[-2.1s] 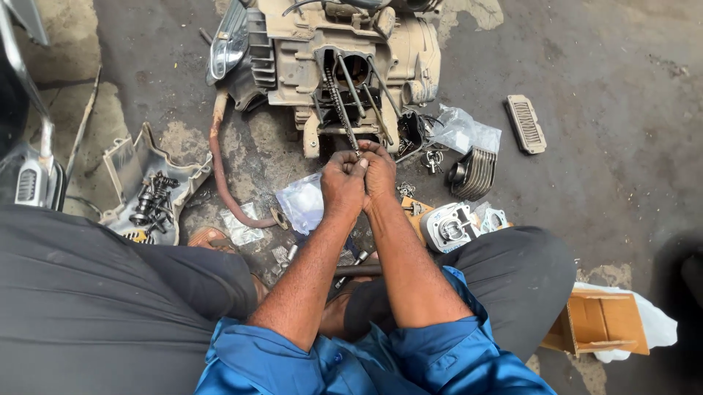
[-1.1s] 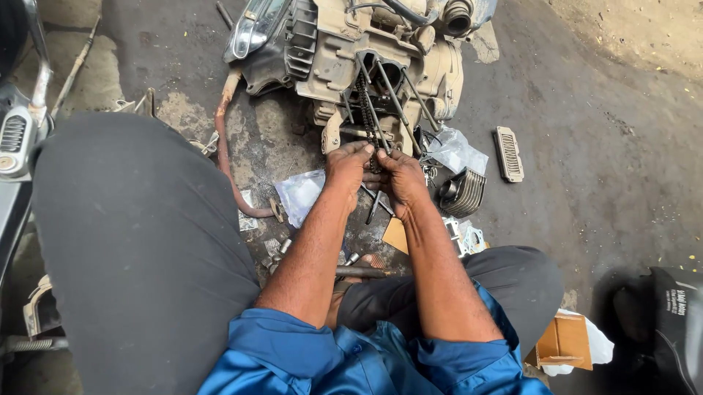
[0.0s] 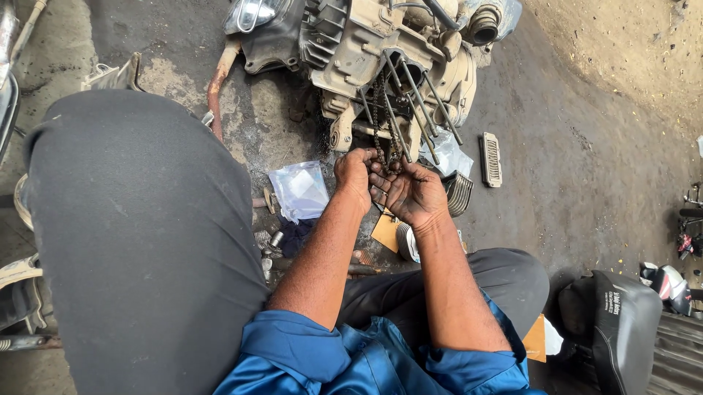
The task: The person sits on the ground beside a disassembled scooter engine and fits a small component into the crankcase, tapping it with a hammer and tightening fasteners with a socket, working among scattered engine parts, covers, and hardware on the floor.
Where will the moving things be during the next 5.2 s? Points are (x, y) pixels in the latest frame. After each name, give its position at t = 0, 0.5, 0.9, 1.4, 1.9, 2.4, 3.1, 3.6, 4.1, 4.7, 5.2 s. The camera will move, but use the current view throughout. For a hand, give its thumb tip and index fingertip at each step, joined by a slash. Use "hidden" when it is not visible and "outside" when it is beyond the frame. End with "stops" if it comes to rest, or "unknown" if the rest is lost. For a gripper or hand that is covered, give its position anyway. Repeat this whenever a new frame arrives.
left hand: (367, 153)/(375, 153) (367, 153)/(376, 155) (383, 149)/(384, 149) (370, 150)/(369, 149) (358, 142)/(355, 141) (368, 142)/(361, 145) (357, 139)/(354, 142) (352, 137)/(349, 135) (357, 138)/(352, 137) (367, 117)/(365, 126) (374, 123)/(368, 131)
right hand: (407, 157)/(390, 161) (407, 160)/(387, 161) (394, 165)/(391, 165) (382, 153)/(374, 156) (374, 157)/(372, 153) (368, 164)/(376, 161) (369, 163)/(374, 159) (371, 159)/(377, 158) (377, 157)/(382, 157) (387, 148)/(389, 151) (384, 149)/(385, 153)

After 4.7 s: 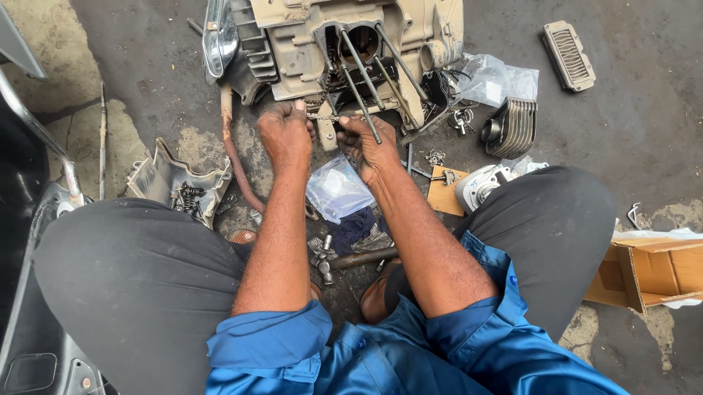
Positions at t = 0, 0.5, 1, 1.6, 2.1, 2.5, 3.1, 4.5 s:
left hand: (301, 101)/(307, 111) (309, 105)/(311, 114) (304, 112)/(306, 122) (306, 114)/(309, 122) (306, 115)/(306, 122) (307, 116)/(308, 125) (309, 119)/(308, 125) (310, 114)/(313, 121)
right hand: (342, 118)/(350, 118) (344, 119)/(351, 121) (346, 123)/(351, 123) (345, 129)/(351, 126) (347, 131)/(353, 128) (346, 133)/(354, 127) (348, 133)/(352, 129) (348, 120)/(350, 121)

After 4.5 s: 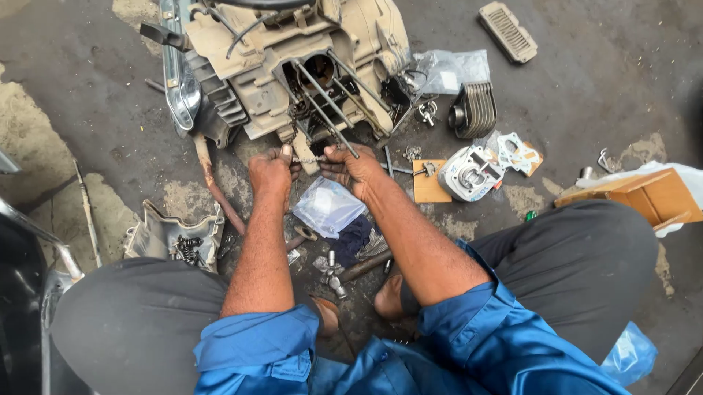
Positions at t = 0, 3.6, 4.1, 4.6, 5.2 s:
dark metal timing chain: (294, 127) hidden hidden hidden (321, 140)
steel engine valve: hidden hidden outside outside (362, 218)
right hand: (326, 147)/(329, 147) outside outside outside/(695, 291) (360, 229)/(356, 216)

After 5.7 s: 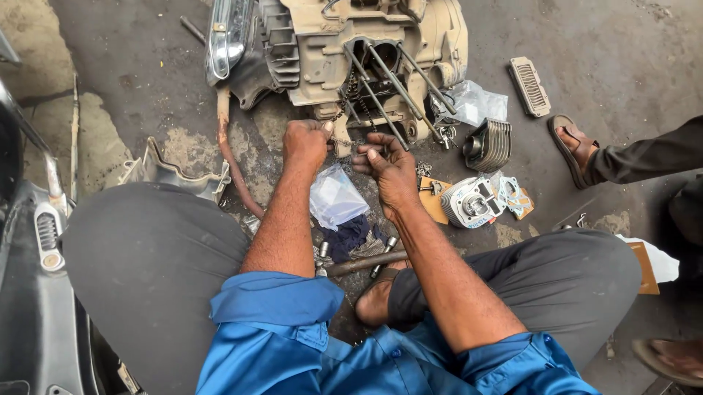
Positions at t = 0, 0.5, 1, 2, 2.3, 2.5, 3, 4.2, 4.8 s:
dark metal timing chain: (341, 110) (343, 112) (346, 112) (347, 109) (344, 107) (343, 107) (342, 106) (334, 93) (331, 93)
steel engine valve: (373, 156) (374, 142) (373, 141) (373, 137) (371, 136) (368, 137) (366, 136) (358, 121) (356, 119)
left hand: (329, 127)/(328, 132) (332, 129)/(328, 131) (336, 128)/(332, 132) (337, 124)/(329, 127) (336, 123)/(331, 127) (335, 122)/(331, 127) (332, 125)/(326, 128) (323, 112)/(307, 114) (321, 112)/(313, 111)
right hand: (368, 147)/(368, 140) (365, 144)/(365, 140) (365, 143)/(364, 137) (361, 142)/(361, 138) (358, 141)/(358, 137) (357, 141)/(356, 136) (356, 141)/(356, 136) (352, 130)/(351, 122) (346, 126)/(346, 120)

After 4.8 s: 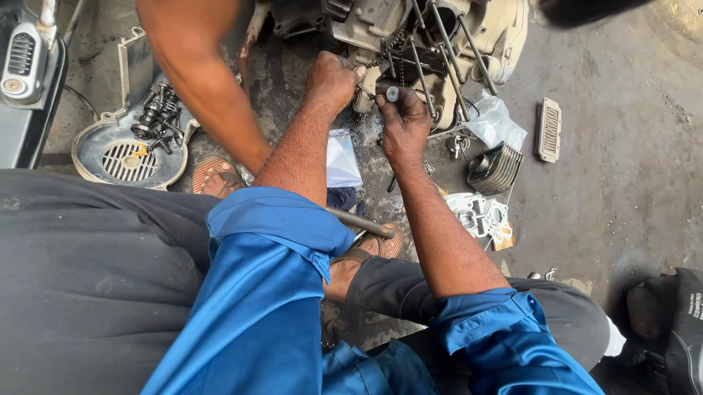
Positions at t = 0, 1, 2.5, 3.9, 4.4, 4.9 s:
dark metal timing chain: (376, 61) (375, 61) hidden (382, 109) (389, 108) (377, 69)
left hand: (358, 75)/(350, 72) (356, 70)/(343, 65) (360, 69)/(347, 71) (355, 80)/(353, 82) (360, 79)/(355, 87) (358, 77)/(346, 80)
right hand: (380, 98)/(382, 91) (382, 95)/(383, 92) (377, 98)/(378, 92) (305, 195)/(302, 192) (301, 183)/(301, 172) (386, 107)/(392, 103)

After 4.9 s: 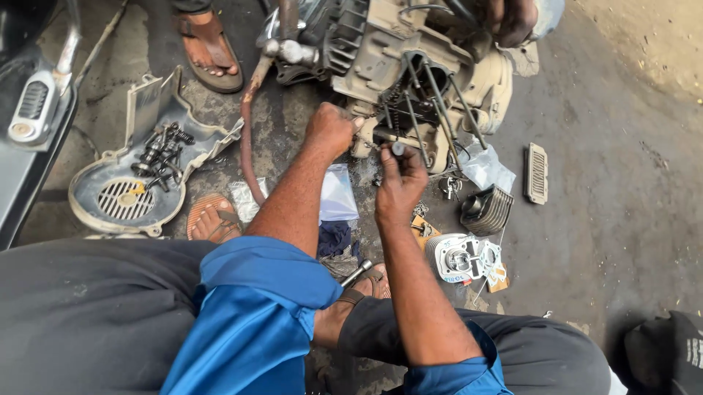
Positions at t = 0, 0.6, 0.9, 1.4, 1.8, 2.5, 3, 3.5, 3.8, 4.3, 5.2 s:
steel engine valve: (397, 148) (399, 139) (394, 136) (394, 137) (392, 136) (391, 138) (389, 138) (399, 146) (379, 149) (384, 150) (387, 138)
left hand: (361, 121)/(350, 123) (365, 119)/(353, 122) (362, 121)/(354, 123) (359, 122)/(352, 121) (363, 118)/(342, 115) (360, 120)/(339, 113) (363, 119)/(340, 115) (361, 119)/(340, 114) (361, 118)/(343, 114) (357, 118)/(342, 111) (346, 121)/(337, 117)
right hand: (387, 150)/(393, 147) (387, 140)/(392, 136) (384, 139)/(389, 136) (383, 139)/(388, 137) (379, 140)/(385, 136) (378, 141)/(381, 138) (377, 141)/(379, 138) (387, 150)/(390, 146) (366, 150)/(372, 135) (365, 144)/(370, 136) (384, 146)/(386, 140)

